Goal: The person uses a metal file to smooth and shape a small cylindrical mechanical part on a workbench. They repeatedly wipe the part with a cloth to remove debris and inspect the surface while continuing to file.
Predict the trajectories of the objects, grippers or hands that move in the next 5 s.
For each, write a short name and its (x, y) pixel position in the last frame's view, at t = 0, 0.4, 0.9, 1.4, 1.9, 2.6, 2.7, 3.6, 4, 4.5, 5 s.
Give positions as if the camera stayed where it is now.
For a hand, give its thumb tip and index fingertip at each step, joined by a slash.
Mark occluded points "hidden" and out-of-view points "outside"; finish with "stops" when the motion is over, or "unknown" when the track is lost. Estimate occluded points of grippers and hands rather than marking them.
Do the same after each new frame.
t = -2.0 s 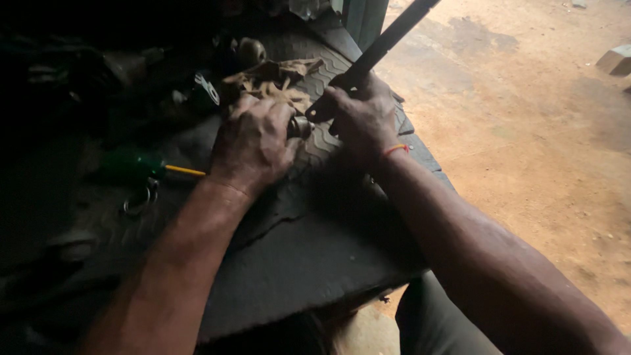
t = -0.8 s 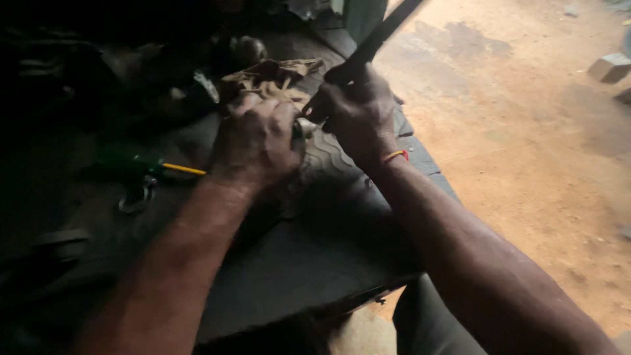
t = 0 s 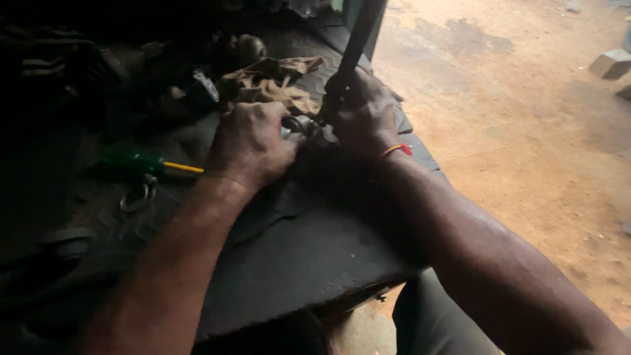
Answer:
long dark metal file: (355, 47) (370, 44) (359, 55) (350, 61) (342, 68) (330, 57) (337, 54) (383, 39) (374, 44) (372, 46) (373, 50)
small cylindrical metal and teal part: (296, 127) (294, 124) (297, 126) (289, 113) (276, 114) (276, 120) (279, 117) (287, 120) (285, 121) (288, 123) (282, 120)
left hand: (299, 133)/(284, 126) (300, 132)/(282, 124) (307, 132)/(283, 123) (283, 118)/(279, 94) (287, 124)/(269, 106) (295, 125)/(287, 114) (295, 130)/(287, 112) (297, 137)/(282, 112) (301, 129)/(287, 112) (302, 136)/(284, 114) (295, 129)/(278, 105)
right hand: (326, 87)/(332, 78) (330, 81)/(332, 76) (326, 81)/(331, 73) (323, 87)/(329, 83) (317, 92)/(325, 82) (301, 95)/(308, 77) (305, 92)/(313, 77) (324, 86)/(333, 70) (322, 93)/(324, 79) (326, 90)/(332, 80) (319, 99)/(323, 88)

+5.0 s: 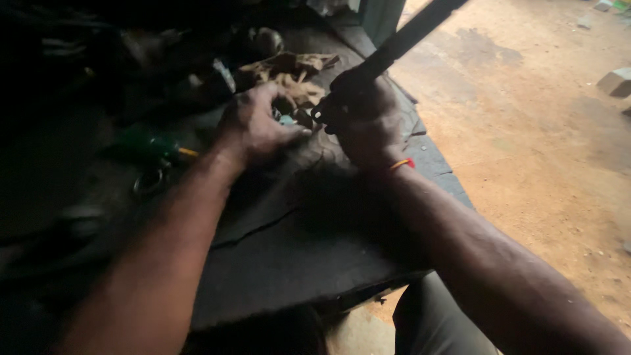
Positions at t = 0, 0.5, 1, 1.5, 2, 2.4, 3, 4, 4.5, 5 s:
long dark metal file: (388, 53) (396, 55) (388, 57) (386, 55) (388, 57) (398, 56) (404, 55) (389, 54) hidden hidden
small cylindrical metal and teal part: (295, 118) (299, 116) (295, 114) (303, 124) (307, 124) (306, 124) (296, 122) (293, 116) (314, 132) (282, 96)
left hand: (308, 127)/(291, 103) (309, 122)/(285, 110) (305, 112)/(288, 99) (294, 104)/(277, 87) (298, 108)/(286, 92) (296, 108)/(284, 95) (307, 142)/(302, 107) (295, 125)/(290, 114) (320, 146)/(310, 118) (300, 96)/(297, 87)
right hand: (333, 99)/(338, 88) (338, 93)/(344, 82) (337, 98)/(342, 88) (333, 96)/(336, 82) (339, 91)/(342, 82) (337, 93)/(339, 89) (342, 87)/(347, 81) (337, 94)/(339, 85) (327, 77)/(314, 54) (311, 15)/(312, 16)

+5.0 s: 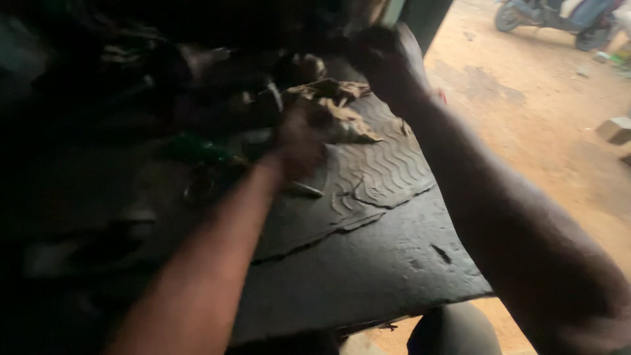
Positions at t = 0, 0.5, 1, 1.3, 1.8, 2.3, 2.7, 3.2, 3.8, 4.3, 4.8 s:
small cylindrical metal and teal part: (317, 118) (300, 106) (296, 116) (288, 121) (262, 97) (298, 110) (288, 93) (325, 111) (319, 111) (281, 108) (291, 110)
dirty tan cloth: (337, 108) (387, 82) (410, 85) (312, 129) (309, 133) (317, 119) (323, 108) (334, 145) (325, 147) (300, 133) (308, 144)
left hand: (336, 121)/(332, 111) (293, 88)/(283, 83) (288, 97)/(293, 101) (290, 93)/(299, 102) (274, 96)/(267, 96) (330, 103)/(310, 97) (290, 82)/(277, 87) (324, 126)/(315, 110) (314, 107)/(312, 104) (291, 93)/(288, 93) (286, 92)/(289, 93)
right hand: (351, 48)/(352, 49) (394, 78)/(390, 73) (454, 84)/(423, 67) (311, 126)/(312, 101) (307, 120)/(317, 86) (306, 123)/(322, 87) (313, 95)/(327, 54) (320, 133)/(315, 119) (315, 155)/(321, 134) (302, 123)/(314, 108) (308, 132)/(320, 102)

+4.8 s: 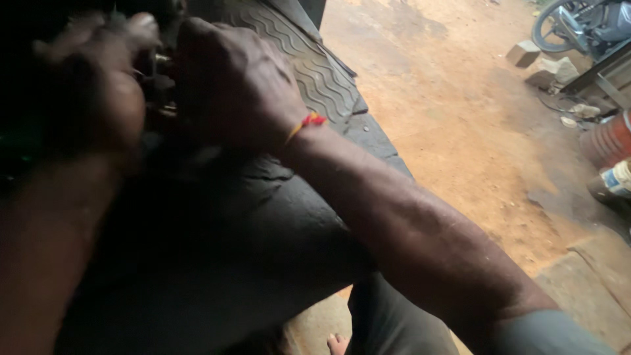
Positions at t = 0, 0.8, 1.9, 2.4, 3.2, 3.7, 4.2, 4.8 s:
small cylindrical metal and teal part: (150, 61) (153, 60) (193, 75) (169, 40) (194, 59) hidden hidden (159, 40)
dirty tan cloth: (170, 104) (171, 92) (210, 127) (201, 85) hidden hidden hidden (203, 72)
left hand: (130, 34)/(142, 37) (96, 26)/(120, 37) (174, 69)/(164, 85) (103, 16)/(123, 35) (204, 64)/(199, 51) (123, 47)/(142, 65) (191, 66)/(192, 64) (180, 63)/outside
right hand: (181, 89)/(187, 46) (183, 67)/(180, 33) (198, 131)/(187, 106) (224, 42)/(211, 35) (211, 92)/(208, 55) (183, 91)/(179, 46) (227, 95)/(223, 76) (218, 89)/(228, 61)

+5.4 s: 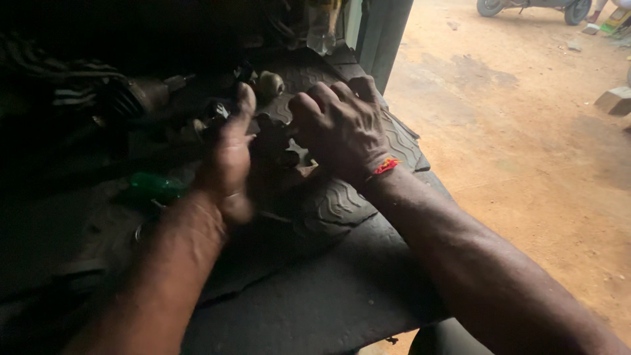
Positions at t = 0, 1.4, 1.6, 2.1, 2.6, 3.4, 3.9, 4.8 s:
small cylindrical metal and teal part: (271, 133) (273, 137) (269, 136) (246, 137) (248, 141) (306, 162) (279, 148) (266, 125)
dirty tan cloth: (294, 153) (348, 120) (322, 98) (253, 102) (261, 156) (307, 141) (354, 108) (300, 147)
left hand: (247, 89)/(298, 115) (261, 126)/(264, 126) (250, 118)/(261, 124) (237, 121)/(248, 117) (236, 120)/(239, 110) (320, 161)/(322, 130) (263, 128)/(260, 99) (240, 101)/(258, 110)
right hand: (292, 125)/(303, 105) (395, 48)/(369, 62) (359, 67)/(325, 69) (260, 153)/(261, 119) (256, 131)/(255, 100) (297, 146)/(300, 140) (371, 81)/(352, 82) (305, 104)/(293, 104)

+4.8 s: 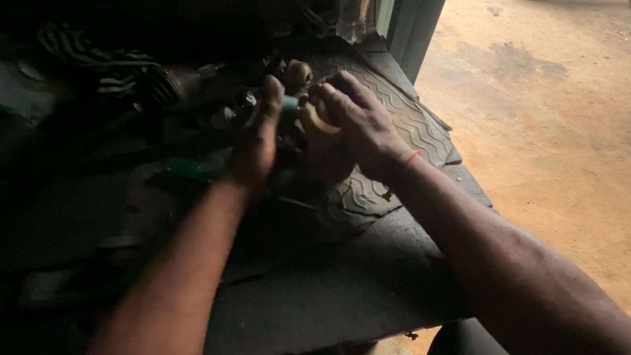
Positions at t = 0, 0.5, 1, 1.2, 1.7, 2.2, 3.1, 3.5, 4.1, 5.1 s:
small cylindrical metal and teal part: (288, 110) (289, 134) (243, 134) (246, 135) (282, 136) (314, 158) (248, 122) (264, 138) (295, 170) (315, 113)
dirty tan cloth: (321, 133) (386, 97) (252, 112) (261, 118) (288, 110) (316, 96) (265, 158) (287, 119) (316, 112) (376, 111)
left hand: (263, 85)/(280, 95) (267, 103)/(280, 120) (242, 104)/(257, 111) (248, 104)/(273, 104) (274, 120)/(280, 122) (305, 126)/(303, 128) (251, 96)/(280, 112) (266, 107)/(272, 112) (301, 125)/(296, 134) (293, 100)/(283, 75)
right hand: (328, 89)/(315, 89) (422, 59)/(404, 60) (277, 145)/(282, 105) (268, 132)/(284, 111) (287, 100)/(299, 91) (316, 83)/(319, 87) (265, 137)/(276, 108) (284, 101)/(288, 74) (324, 102)/(326, 93) (333, 162)/(331, 154)

